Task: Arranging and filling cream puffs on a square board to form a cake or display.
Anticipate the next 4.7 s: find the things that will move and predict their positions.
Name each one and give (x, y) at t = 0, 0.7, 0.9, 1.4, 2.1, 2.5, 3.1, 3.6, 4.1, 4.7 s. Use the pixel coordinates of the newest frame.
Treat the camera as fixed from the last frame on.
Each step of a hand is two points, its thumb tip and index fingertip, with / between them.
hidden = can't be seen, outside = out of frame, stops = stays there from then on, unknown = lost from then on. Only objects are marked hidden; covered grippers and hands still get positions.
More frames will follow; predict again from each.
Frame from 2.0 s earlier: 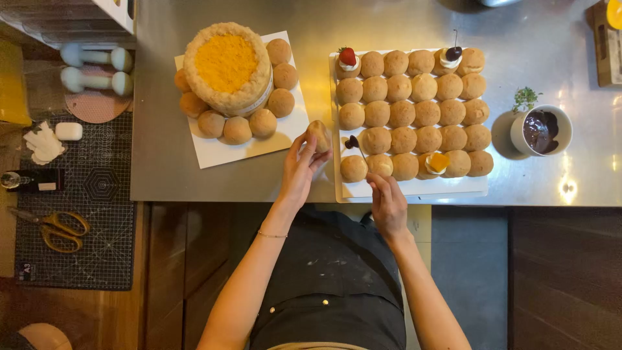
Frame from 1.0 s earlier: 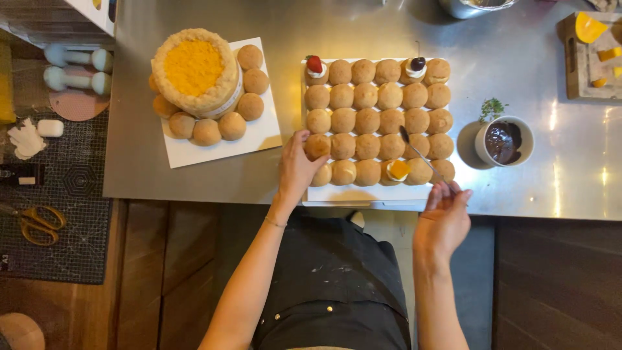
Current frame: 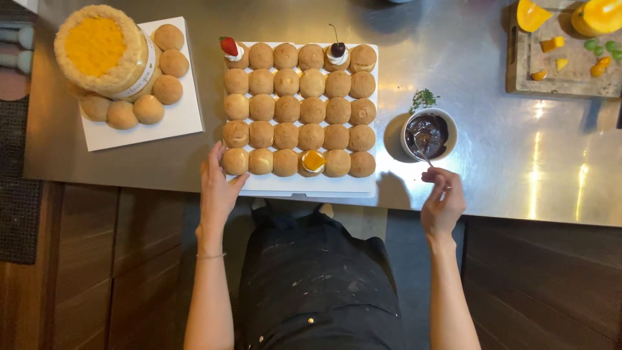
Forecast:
long gold spoon: (426, 157) (394, 171) (254, 175) (208, 181) (234, 178) (309, 170) (455, 170) (436, 162) (445, 164) (427, 157)
plain cream puff: (235, 161) (194, 151) (181, 151) (176, 154) (184, 158) (228, 159) (233, 163) (231, 168) (222, 166) (210, 162)
plain cream puff: (260, 161) (260, 161) (260, 161) (260, 161) (260, 161) (260, 161) (260, 161) (260, 161) (262, 166) (215, 140)
left hand: (248, 174)/(220, 142) (178, 153)/(204, 144) (170, 156)/(191, 143) (175, 158)/(192, 147) (199, 171)/(190, 149) (244, 170)/(227, 145) (248, 178)/(226, 151) (256, 187)/(230, 156) (273, 177)/(255, 153) (216, 146)/(219, 128)
right hand: (441, 175)/(434, 172) (449, 185)/(426, 177) (315, 186)/(301, 182) (244, 201)/(242, 194) (282, 189)/(279, 182) (357, 194)/(343, 188) (505, 219)/(482, 200) (458, 178)/(452, 176) (474, 174)/(461, 167) (315, 124)/(331, 112)

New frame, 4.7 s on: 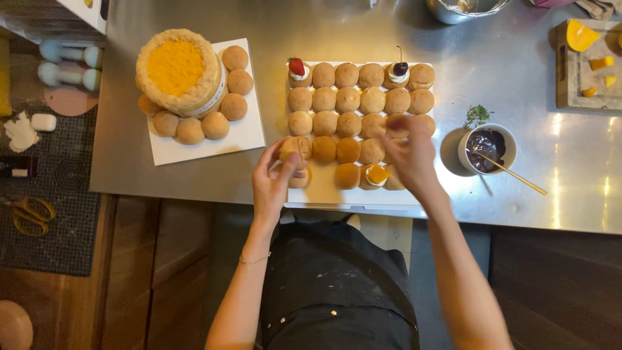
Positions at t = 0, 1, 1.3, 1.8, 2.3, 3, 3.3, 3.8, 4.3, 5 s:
plain cream puff: (299, 177) (299, 177) (299, 177) (299, 177) (299, 177) (299, 177) (299, 177) (288, 164) (291, 168) hidden
plain cream puff: (290, 151) (350, 117) (346, 123) (339, 124) (339, 124) (345, 121) (349, 117) stops
plain cream puff: (349, 124) (434, 125) (479, 166) (492, 180) (483, 189) (471, 196) (328, 181) (320, 167) stops
left hand: (293, 157)/(288, 139) (361, 125)/(338, 104) (354, 133)/(339, 99) (271, 100)/(271, 102) (280, 110)/(278, 124) (348, 131)/(354, 108) (291, 138)/(291, 129) (303, 178)/(289, 152) (308, 183)/(286, 152) (331, 188)/(313, 158)
right hand: (378, 135)/(392, 123) (422, 128)/(443, 111) (467, 170)/(489, 153) (484, 182)/(502, 167) (476, 190)/(492, 178) (462, 200)/(479, 184) (320, 193)/(333, 166) (317, 185)/(325, 153) (332, 195)/(343, 178) (511, 168)/(514, 165)

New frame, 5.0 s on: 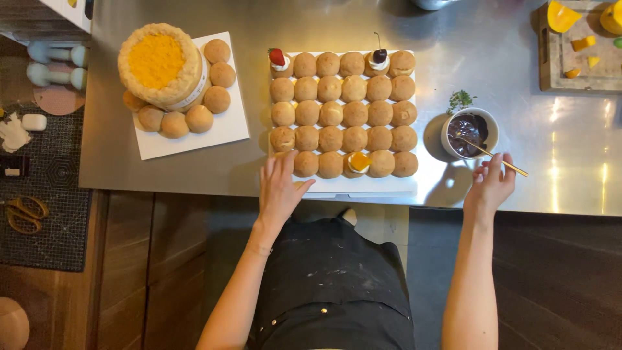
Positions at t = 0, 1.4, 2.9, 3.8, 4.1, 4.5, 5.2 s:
long gold spoon: (491, 156) (364, 164) (360, 169) (486, 155) (464, 145) (486, 155) (365, 163)
plain cream puff: (306, 163) (233, 151) (273, 158) (303, 158) stops
plain cream puff: (330, 164) (330, 164) (330, 164) (330, 164) (332, 157) (305, 134) (248, 138)
left hand: (313, 181)/(293, 151) (215, 150)/(234, 139) (282, 171)/(257, 141) (338, 177)/(319, 145) (341, 169)/(324, 144) (317, 147)/(306, 132) (252, 146)/(249, 127)
right hand: (496, 157)/(500, 153) (403, 172)/(382, 171) (401, 179)/(384, 176) (508, 166)/(493, 159) (478, 157)/(469, 155) (516, 175)/(499, 164) (401, 187)/(385, 181)

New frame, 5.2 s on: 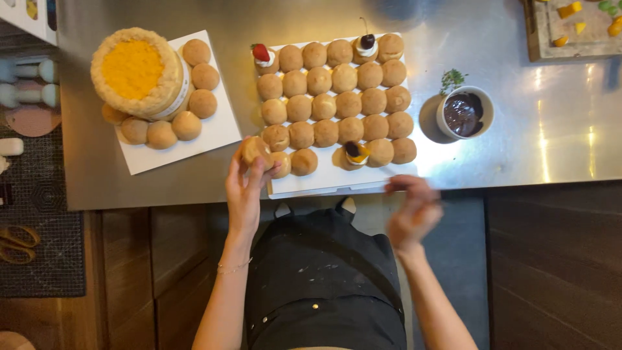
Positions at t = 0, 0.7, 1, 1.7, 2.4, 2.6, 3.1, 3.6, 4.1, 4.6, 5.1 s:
long gold spoon: (384, 171) (332, 172) (337, 173) (447, 160) (493, 142) stops
plain cream puff: (256, 153) (257, 155) (259, 158) (331, 166) stops
mango-topped cream puff: (356, 156) (356, 156) (356, 156) (356, 156) (356, 156) (356, 156) (363, 159) (365, 160) (373, 165) (412, 151) (381, 111)
plain cream puff: (294, 84) (294, 84) (294, 84) (294, 84) (294, 84) (294, 84) (294, 84) (294, 84) (294, 84) (307, 91) (293, 80)
left hand: (258, 160)/(251, 139) (266, 168)/(252, 145) (272, 172)/(252, 148) (336, 180)/(325, 149) (335, 179)/(330, 152) (339, 181)/(328, 153) (312, 184)/(296, 165) (295, 185)/(281, 169) (309, 138)/(290, 121) (318, 100)/(297, 77) (306, 90)/(279, 67)
right hand: (417, 189)/(398, 183) (341, 188)/(339, 181) (351, 187)/(349, 183) (486, 181)/(465, 172) (507, 144)/(489, 139) (489, 145)/(487, 139) (359, 180)/(387, 138) (359, 175)/(376, 131) (370, 185)/(384, 138) (398, 172)/(437, 118) (366, 131)/(412, 83)

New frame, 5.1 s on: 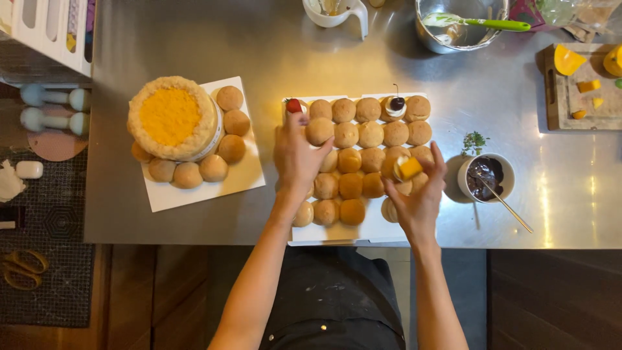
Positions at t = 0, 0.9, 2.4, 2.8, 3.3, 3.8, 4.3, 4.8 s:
mango-topped cream puff: (404, 168) (323, 128) stops
plain cream puff: (320, 130) (256, 153) (308, 144) (316, 145) (321, 144) (288, 149) (293, 146) (270, 159)
left hand: (332, 139)/(308, 118) (265, 160)/(259, 145) (306, 141)/(316, 143) (313, 144)/(323, 148) (319, 144)/(328, 148) (283, 149)/(299, 152) (291, 144)/(298, 147) (271, 158)/(281, 160)
right hand: (387, 183)/(436, 145) (325, 139)/(338, 97) (356, 117)/(357, 108) (334, 119)/(340, 113) (341, 119)/(342, 115) (365, 139)/(356, 126) (346, 141)/(348, 133) (317, 165)/(316, 137)

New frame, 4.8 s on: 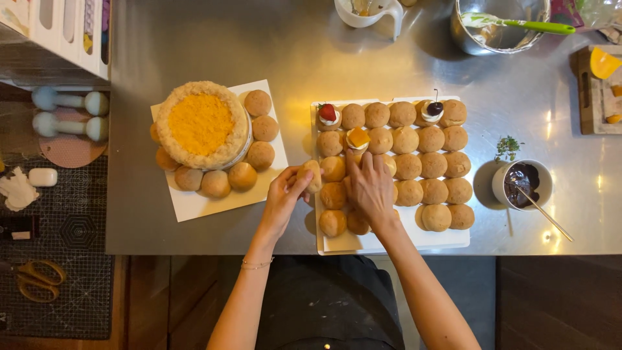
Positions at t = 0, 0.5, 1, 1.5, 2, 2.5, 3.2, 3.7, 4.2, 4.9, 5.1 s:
plain cream puff: (311, 176) (318, 151) (315, 153) (312, 165) (312, 168) (309, 186) (264, 185) (264, 184) (269, 185) (277, 189) (275, 190)
plain cream puff: (380, 140) (380, 140) (380, 140) (378, 142) (391, 138) (341, 207) (293, 200) (291, 198) (296, 200) (305, 206) (303, 206)
left hand: (308, 173)/(316, 173) (318, 147)/(317, 141) (314, 146)/(318, 152) (308, 161)/(313, 163) (305, 163)/(318, 163) (293, 177)/(335, 168) (246, 180)/(279, 176) (244, 179)/(276, 173) (249, 180)/(281, 178) (256, 184)/(290, 181) (255, 184)/(289, 181)
right hand: (349, 176)/(349, 148) (371, 162)/(370, 154) (380, 162)/(381, 151) (378, 156)/(385, 126) (383, 149)/(399, 123) (342, 231)/(359, 186) (350, 152)/(375, 118) (349, 152)/(379, 113) (380, 156)/(389, 127) (366, 155)/(391, 128) (349, 152)/(385, 118)

